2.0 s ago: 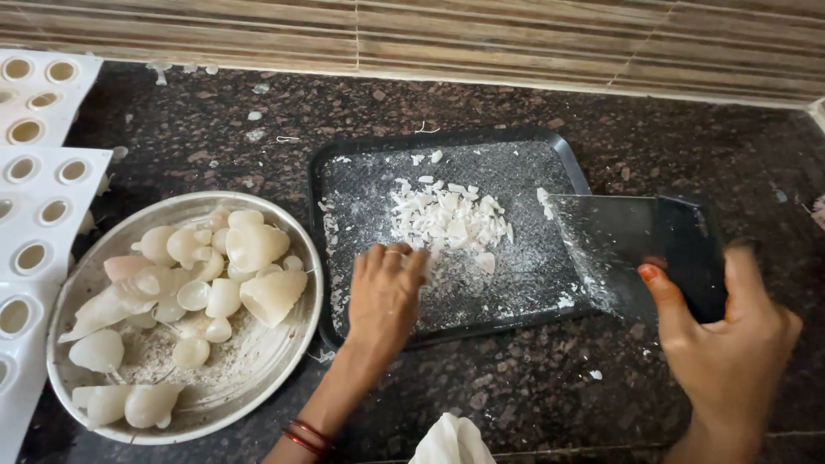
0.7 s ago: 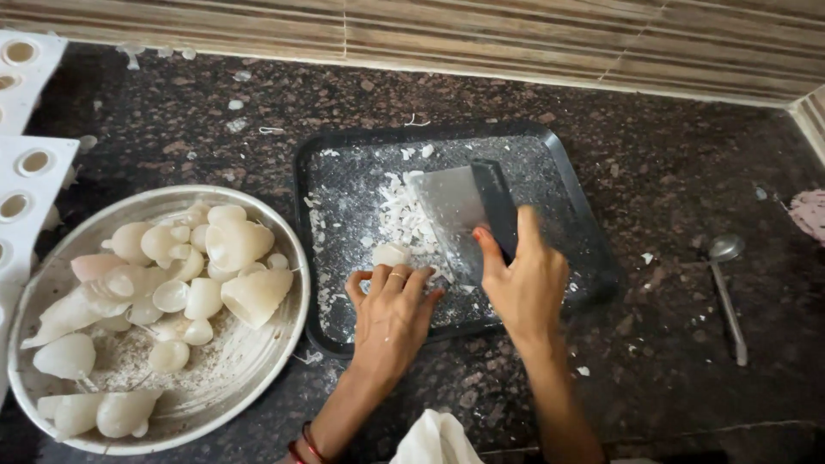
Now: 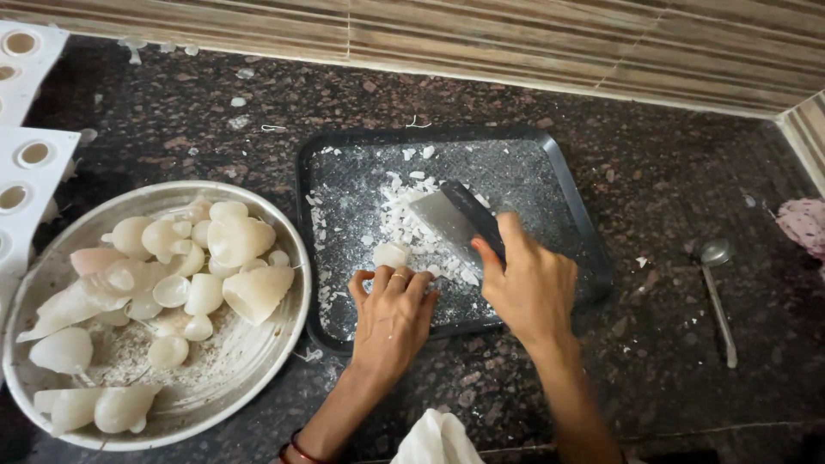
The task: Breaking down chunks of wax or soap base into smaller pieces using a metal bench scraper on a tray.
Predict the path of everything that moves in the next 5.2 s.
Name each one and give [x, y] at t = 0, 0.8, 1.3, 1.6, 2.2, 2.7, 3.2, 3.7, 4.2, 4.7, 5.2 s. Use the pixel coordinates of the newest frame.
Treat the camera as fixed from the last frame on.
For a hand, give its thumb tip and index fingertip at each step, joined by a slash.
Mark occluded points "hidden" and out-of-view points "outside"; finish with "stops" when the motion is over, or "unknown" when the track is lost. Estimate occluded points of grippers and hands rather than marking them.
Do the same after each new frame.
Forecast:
metal bench scraper with dark handle: [456, 222] [451, 226] [460, 230] [462, 226] [461, 220] [447, 216] [409, 241] [491, 211] [547, 196] [470, 234] [543, 241]
small white wax fragment: [469, 276] [469, 276] [469, 276] [469, 276] [469, 276] [469, 276] [476, 268] [481, 260] [536, 234] [487, 271] [489, 268]
left hand: [434, 295]/[431, 277] [431, 296]/[426, 286] [433, 296]/[429, 286] [433, 298]/[429, 288] [434, 298]/[432, 284] [435, 295]/[432, 280] [433, 291]/[430, 274] [435, 298]/[433, 282] [434, 302]/[432, 285] [437, 303]/[434, 284] [495, 297]/[477, 262]
right hand: [480, 239]/[506, 238] [472, 244]/[494, 234] [476, 247]/[502, 240] [473, 247]/[507, 234] [478, 251]/[507, 220] [470, 245]/[494, 215] [463, 259]/[457, 255] [503, 231]/[548, 204] [579, 218]/[596, 222] [486, 255]/[512, 245] [550, 262]/[574, 241]

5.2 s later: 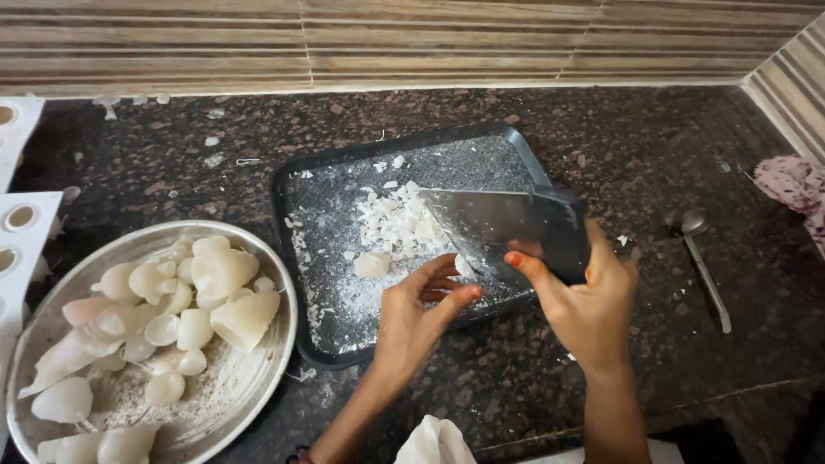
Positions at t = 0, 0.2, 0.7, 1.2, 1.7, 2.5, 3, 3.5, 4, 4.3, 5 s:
metal bench scraper with dark handle: [507, 232] [526, 238] [637, 207] [559, 220] [485, 221] [502, 218] [484, 230] [518, 232] [474, 219] [510, 209] [578, 201]
small white wax fragment: [463, 266] [460, 264] [471, 258] [470, 275] [453, 277] [453, 277] [453, 277] [453, 277] [453, 277] [478, 260] [500, 237]
left hand: [473, 293]/[454, 261] [471, 275]/[459, 262] [463, 266]/[461, 247] [461, 289]/[465, 271] [438, 266]/[430, 250] [431, 268]/[426, 254] [429, 267]/[425, 255] [454, 295]/[474, 274] [424, 255]/[425, 240] [424, 257]/[422, 244] [424, 261]/[423, 248]
right hand: [516, 252]/[536, 227] [529, 260]/[550, 235] [608, 230]/[652, 213] [549, 242]/[580, 220] [491, 248]/[518, 243] [508, 240]/[538, 224] [491, 246]/[514, 232] [519, 253]/[540, 243] [487, 247]/[523, 236] [512, 232]/[541, 215] [549, 229]/[586, 216]

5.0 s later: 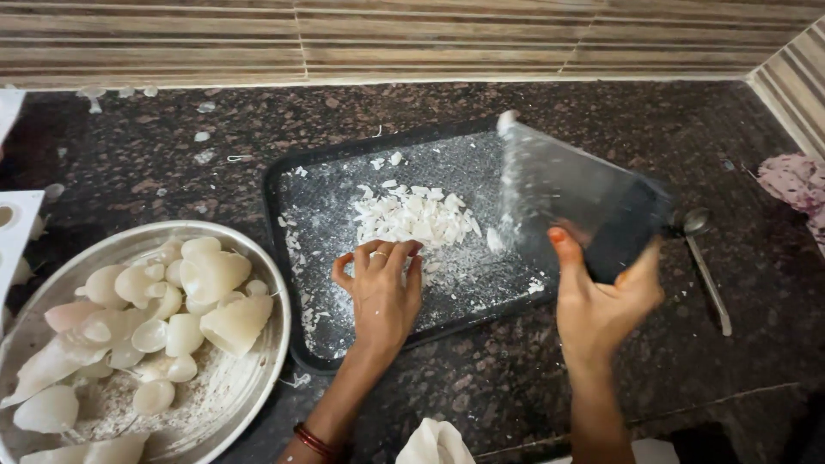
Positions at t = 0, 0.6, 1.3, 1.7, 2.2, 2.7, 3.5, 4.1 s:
metal bench scraper with dark handle: [577, 200] [594, 200] [475, 246] [547, 198] [531, 213] [564, 249] [612, 323] [598, 327]
small white wax fragment: [495, 240] [470, 259] stops
right hand: [547, 229]/[586, 215] [559, 225]/[597, 214] [489, 270]/[507, 270] [540, 219]/[566, 200] [529, 238]/[551, 227] [552, 266]/[582, 251] [597, 338]/[628, 336] [600, 338]/[617, 320]

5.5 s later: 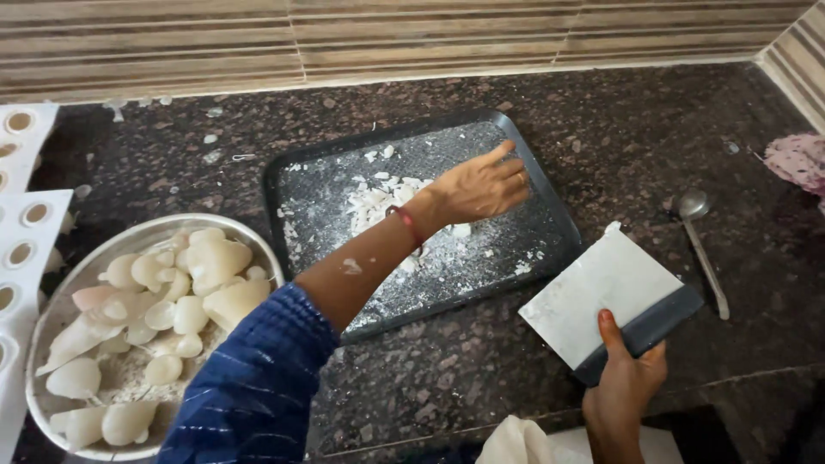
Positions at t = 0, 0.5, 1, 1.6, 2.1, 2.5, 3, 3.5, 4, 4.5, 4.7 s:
metal bench scraper with dark handle: [608, 304] [601, 300] [596, 228] [575, 271] [635, 315] [642, 281] [520, 316] [534, 265] [586, 283] [613, 259] [619, 237]
black plastic tray: [419, 223] [419, 223] [419, 223] [414, 230] [448, 240] stops
translucent white wax chunk: hidden [363, 246] [363, 246] [469, 268] [504, 254] [480, 271] [407, 271] [408, 274] [417, 275] [508, 266] [511, 266]
left hand: [499, 190]/[518, 182] [492, 239]/[501, 221] [371, 251]/[345, 219] [469, 286]/[472, 256] [506, 277]/[514, 233] [487, 292]/[473, 261] [412, 291]/[395, 263] [417, 296]/[398, 266] [415, 296]/[402, 267] [513, 284]/[492, 263] [515, 289]/[496, 259]
right hand: [604, 315]/[628, 304] [600, 310]/[621, 300] [593, 239]/[625, 218] [584, 270]/[588, 265] [643, 311]/[654, 306] [646, 285]/[674, 259] [569, 310]/[541, 300] [581, 277]/[561, 254] [639, 299]/[618, 273] [635, 287]/[653, 267] [620, 259]/[652, 246]

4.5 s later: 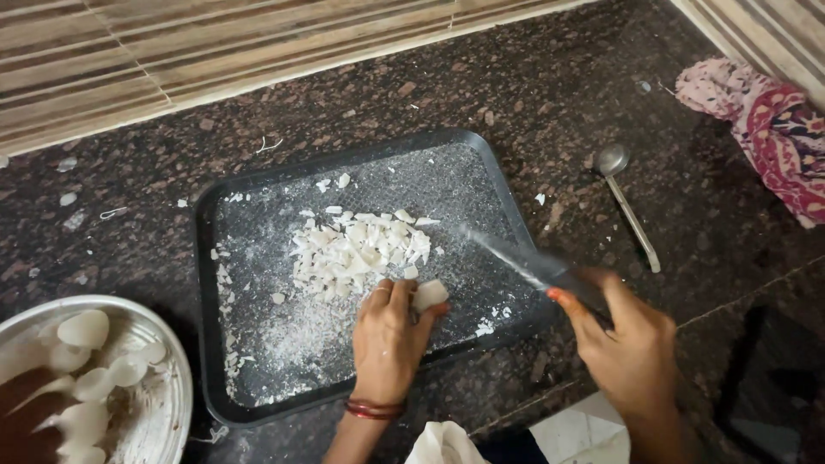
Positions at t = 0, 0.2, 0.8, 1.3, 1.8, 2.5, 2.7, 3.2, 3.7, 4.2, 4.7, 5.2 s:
metal bench scraper with dark handle: [535, 267] [536, 248] [492, 213] [454, 218] [456, 229] [565, 176] [515, 203] [611, 171] [610, 178] [495, 223] [428, 242] [410, 243]
left hand: [441, 307]/[414, 287] [443, 312]/[418, 284] [433, 313]/[421, 289] [429, 312]/[420, 294] [428, 313]/[421, 293] [426, 310]/[418, 291] [425, 309]/[417, 292] [423, 309]/[417, 293] stops
right hand: [561, 295]/[576, 271] [541, 273]/[570, 253] [504, 233]/[539, 207] [467, 240]/[494, 227] [469, 240]/[499, 222] [558, 200]/[610, 183] [496, 230]/[561, 163] [579, 212]/[705, 158] [587, 212]/[720, 163] [497, 247]/[557, 183] [447, 264]/[453, 192] [433, 270]/[431, 201]

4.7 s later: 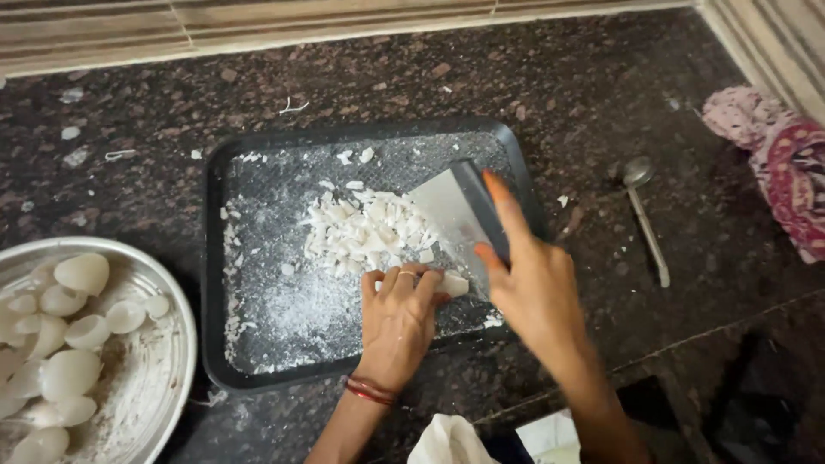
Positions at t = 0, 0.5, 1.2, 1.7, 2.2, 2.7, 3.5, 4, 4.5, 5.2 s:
metal bench scraper with dark handle: [462, 226] [446, 224] [441, 224] [464, 217] [545, 220] [433, 239] [544, 186] [486, 203] [484, 209] [568, 181]
translucent white wax chunk: [452, 285] [451, 287] [449, 286] [451, 287] [431, 276] [428, 273] [427, 278] [426, 281] [424, 280] [420, 278]
left hand: [439, 295]/[439, 277] [436, 296]/[438, 279] [436, 294]/[437, 275] [438, 296]/[437, 277] [430, 291]/[413, 277] [427, 292]/[412, 274] [424, 296]/[410, 277] stops
right hand: [477, 250]/[496, 178] [464, 253]/[476, 184] [458, 254]/[476, 189] [487, 242]/[540, 176] [534, 252]/[639, 169] [461, 278]/[470, 216] [553, 247]/[616, 180] [500, 254]/[532, 189] [513, 258]/[552, 194] [547, 257]/[628, 217]

